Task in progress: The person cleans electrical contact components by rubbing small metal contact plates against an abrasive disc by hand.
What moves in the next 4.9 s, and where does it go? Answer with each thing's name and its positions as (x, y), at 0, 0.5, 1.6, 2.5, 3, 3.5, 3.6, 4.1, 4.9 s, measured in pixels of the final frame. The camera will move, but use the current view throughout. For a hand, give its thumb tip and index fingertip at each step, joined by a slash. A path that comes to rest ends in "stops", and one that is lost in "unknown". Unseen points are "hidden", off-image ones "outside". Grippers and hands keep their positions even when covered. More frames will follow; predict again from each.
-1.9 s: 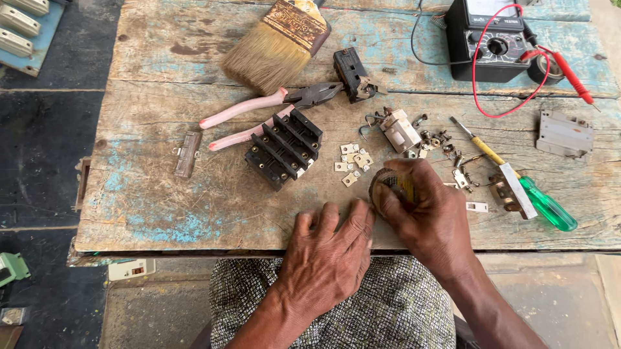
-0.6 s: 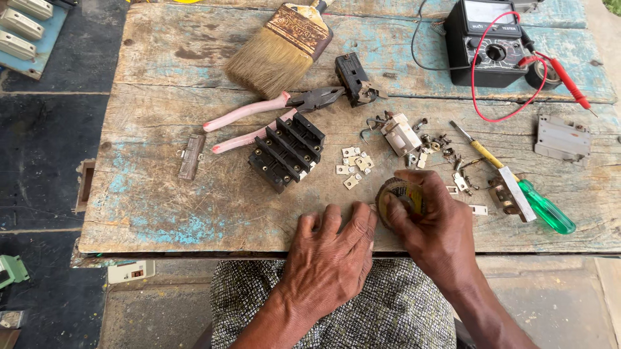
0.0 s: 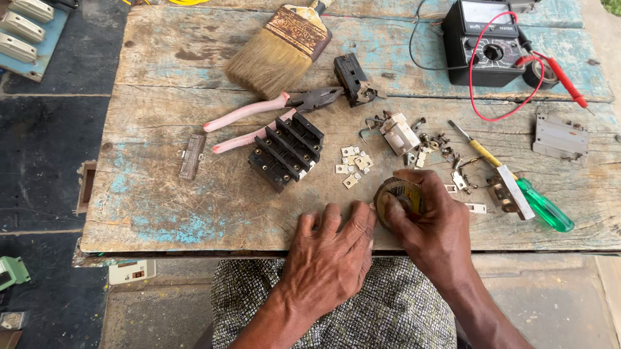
abrasive disc with yellow label: (401, 202) (401, 206) (426, 218) (405, 215) (406, 213) (404, 222) (405, 218) (404, 221) (403, 225)
left hand: (369, 248)/(365, 216) (369, 247)/(365, 214) (363, 226)/(364, 212) (368, 220)/(372, 207) (362, 223)/(372, 212) (363, 226)/(372, 210) (361, 225)/(371, 212) (362, 224)/(371, 212) (365, 221)/(371, 211)
right hand: (385, 199)/(398, 177) (389, 206)/(403, 181) (417, 213)/(429, 191) (396, 206)/(405, 186) (398, 204)/(407, 187) (396, 214)/(405, 197) (398, 209)/(407, 193) (400, 213)/(408, 195) (399, 214)/(405, 199)

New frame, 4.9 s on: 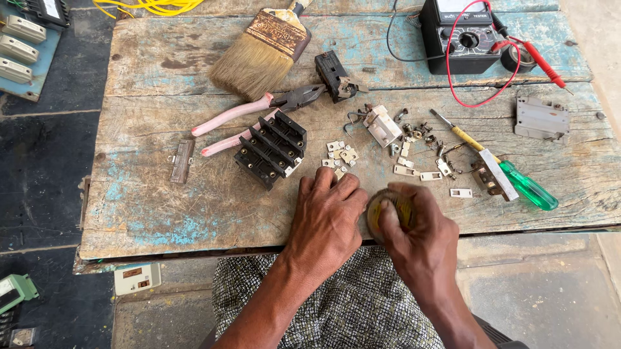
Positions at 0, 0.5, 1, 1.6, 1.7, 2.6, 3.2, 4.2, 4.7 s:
abrasive disc with yellow label: (392, 214) (393, 218) (395, 206) (392, 222) (397, 217) (397, 210) (398, 205) (385, 207) (384, 204)
small metal contact plate: hidden (366, 205) (367, 205) (367, 205) (368, 203) (369, 204) hidden (343, 210) (393, 227)
left hand: (355, 212)/(360, 202) (359, 213)/(360, 202) (354, 211)/(359, 203) (358, 210)/(359, 201) (359, 212)/(359, 204) (356, 211)/(364, 202) (354, 211)/(362, 209) (344, 212)/(339, 205) (393, 227)/(386, 203)
right hand: (387, 204)/(393, 189) (390, 209)/(395, 193) (393, 200)/(402, 182) (391, 214)/(395, 198) (397, 203)/(399, 191) (393, 200)/(396, 183) (395, 195)/(401, 176) (390, 199)/(404, 175) (400, 239)/(389, 226)

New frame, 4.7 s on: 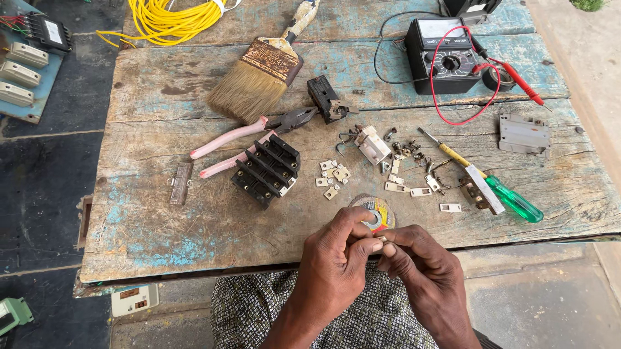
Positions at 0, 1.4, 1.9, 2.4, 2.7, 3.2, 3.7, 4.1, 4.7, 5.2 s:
abrasive disc with yellow label: (372, 217) (361, 216) (362, 213) (362, 213) (362, 213) (362, 214) (386, 207) (409, 230) (388, 240) (370, 237)
small metal contact plate: (381, 239) (399, 222) (372, 222) (363, 220) (366, 221) (347, 217) (337, 223) (348, 221) (349, 216) (348, 221)
left hand: (381, 239)/(373, 216) (350, 219)/(342, 194) (372, 229)/(379, 228) (359, 226)/(364, 227) (360, 228)/(366, 229) (349, 222)/(349, 227) (322, 231)/(334, 216) (337, 216)/(352, 195) (338, 223)/(349, 205) (348, 226)/(351, 213)
right hand: (389, 251)/(379, 238) (407, 227)/(405, 224) (377, 245)/(379, 224) (387, 223)/(384, 208) (375, 230)/(368, 221) (356, 242)/(386, 187) (384, 219)/(392, 214) (401, 240)/(422, 234) (365, 264)/(380, 234) (348, 273)/(355, 225)

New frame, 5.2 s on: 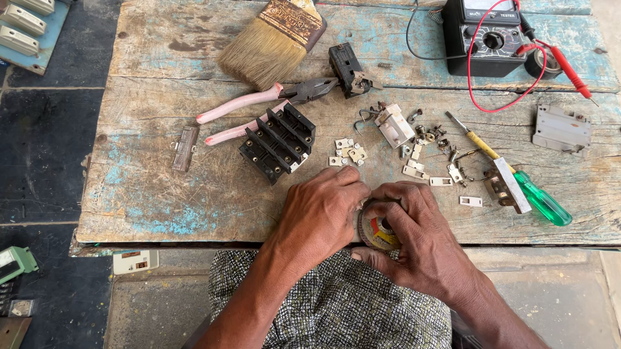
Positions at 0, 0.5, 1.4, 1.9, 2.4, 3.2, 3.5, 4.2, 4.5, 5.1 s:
right hand: (356, 260)/(368, 210) (353, 254)/(367, 215) (352, 250)/(361, 223) (357, 240)/(365, 214) (358, 245)/(367, 219) (358, 243)/(364, 216) (359, 240)/(363, 216) (352, 247)/(361, 221) (355, 244)/(365, 222) (358, 243)/(367, 215)

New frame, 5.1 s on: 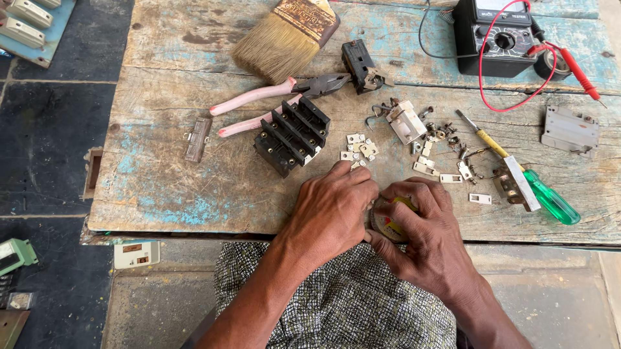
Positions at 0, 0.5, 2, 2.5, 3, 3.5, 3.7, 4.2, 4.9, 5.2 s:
right hand: (367, 239)/(377, 211) (370, 238)/(382, 209) (371, 234)/(382, 209) (368, 237)/(377, 212) (368, 241)/(377, 216) (366, 237)/(378, 208) (366, 244)/(374, 219) (364, 250)/(376, 228) (367, 245)/(374, 217) (363, 251)/(373, 225)

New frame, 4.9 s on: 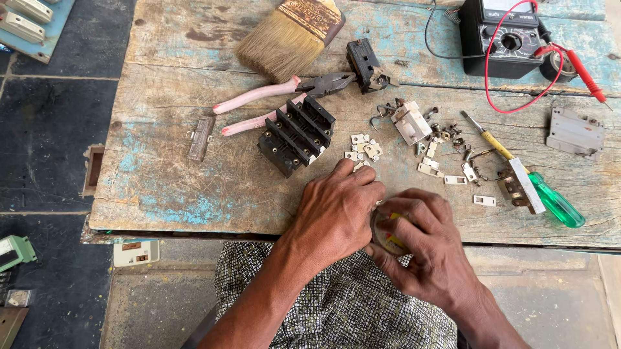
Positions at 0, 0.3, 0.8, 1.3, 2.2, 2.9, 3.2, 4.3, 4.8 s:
abrasive disc with yellow label: (396, 228) (397, 229) (397, 222) (399, 219) (402, 219) (407, 221) (408, 221) (403, 227) (403, 229)
right hand: (370, 246)/(378, 218) (366, 252)/(377, 226) (371, 243)/(380, 215) (372, 240)/(387, 214) (374, 244)/(385, 217) (381, 244)/(392, 218) (380, 246)/(393, 220) (379, 242)/(388, 223) (379, 246)/(389, 224)

